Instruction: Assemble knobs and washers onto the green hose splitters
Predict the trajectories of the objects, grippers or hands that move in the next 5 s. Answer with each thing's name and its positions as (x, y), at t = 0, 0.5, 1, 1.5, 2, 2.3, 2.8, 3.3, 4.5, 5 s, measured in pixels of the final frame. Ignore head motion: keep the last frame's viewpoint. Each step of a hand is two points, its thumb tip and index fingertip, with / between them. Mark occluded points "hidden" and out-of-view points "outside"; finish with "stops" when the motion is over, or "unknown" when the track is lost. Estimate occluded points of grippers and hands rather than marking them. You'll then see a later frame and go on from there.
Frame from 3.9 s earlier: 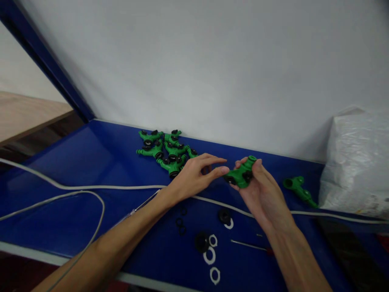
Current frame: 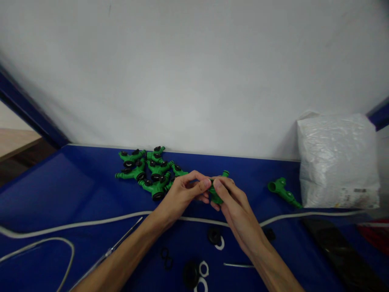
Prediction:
green hose splitter: (218, 190) (215, 192) (216, 193) (211, 187) (203, 186) (204, 187) (202, 188) (204, 189) (211, 185) (210, 186)
white washer: (219, 243) (219, 243) (219, 243) (219, 243) (219, 243) (218, 250) (219, 243) (213, 192) stops
black threaded collar: (215, 236) (215, 236) (215, 236) (215, 236) (215, 236) (202, 245) stops
left hand: (213, 181)/(211, 187) (212, 182)/(207, 190) (217, 184)/(215, 185) (217, 191)/(215, 180) (204, 173)/(208, 183) (204, 174)/(211, 183) (201, 171)/(207, 189) (204, 172)/(209, 191) (211, 191)/(209, 171) (210, 193)/(209, 170)

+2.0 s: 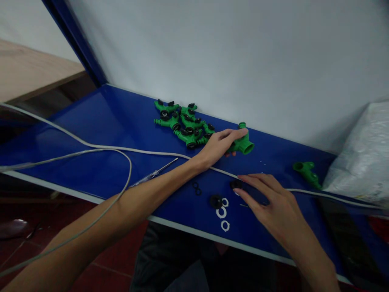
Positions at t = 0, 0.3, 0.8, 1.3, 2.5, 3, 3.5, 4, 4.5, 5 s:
white washer: (238, 191) (237, 193) (238, 190) (247, 150) (243, 149) (243, 150) (244, 145) (244, 148) stops
black threaded collar: (235, 185) (225, 187) stops
left hand: (249, 128)/(245, 141) (249, 129)/(247, 142) (244, 127)/(241, 148) (248, 129)/(242, 149) (245, 149)/(242, 134) (243, 152)/(242, 134) (254, 147)/(246, 134) (250, 149)/(246, 134) (251, 147)/(248, 134) (246, 146)/(246, 134)
right hand: (239, 187)/(238, 178) (226, 189)/(220, 180) (238, 188)/(240, 191) (247, 146)/(252, 146) (246, 149)/(247, 138) (244, 150)/(246, 140) (255, 145)/(251, 136) (253, 146)/(250, 138) (255, 143)/(249, 138) (253, 146)/(250, 138)

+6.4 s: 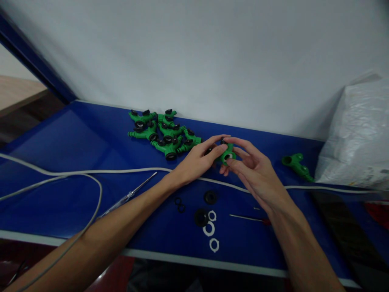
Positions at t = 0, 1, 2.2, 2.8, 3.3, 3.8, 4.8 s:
green hose splitter: (227, 154) (225, 155) (225, 154) (226, 155) (227, 148) (220, 149) (224, 146)
white washer: (229, 157) (224, 160) (225, 158) (226, 158) (229, 155) (223, 151) (229, 153)
left hand: (228, 146)/(231, 139) (226, 146)/(231, 142) (226, 144)/(230, 139) (228, 145)/(231, 140) (229, 143)/(226, 134) (222, 137)/(214, 131) (221, 141)/(217, 132)
right hand: (225, 159)/(225, 142) (221, 159)/(221, 142) (223, 156)/(219, 139) (223, 160)/(219, 138) (226, 154)/(229, 133) (222, 154)/(222, 142) (226, 151)/(222, 143)

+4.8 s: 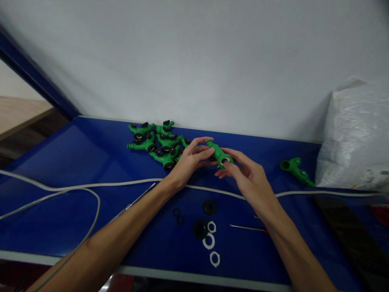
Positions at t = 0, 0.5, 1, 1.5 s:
left hand: (216, 150)/(213, 141) (216, 150)/(211, 142) (220, 149)/(217, 140) (219, 144)/(222, 146)
right hand: (221, 160)/(218, 151) (224, 156)/(219, 155) (222, 159)/(222, 157) (220, 169)/(214, 164)

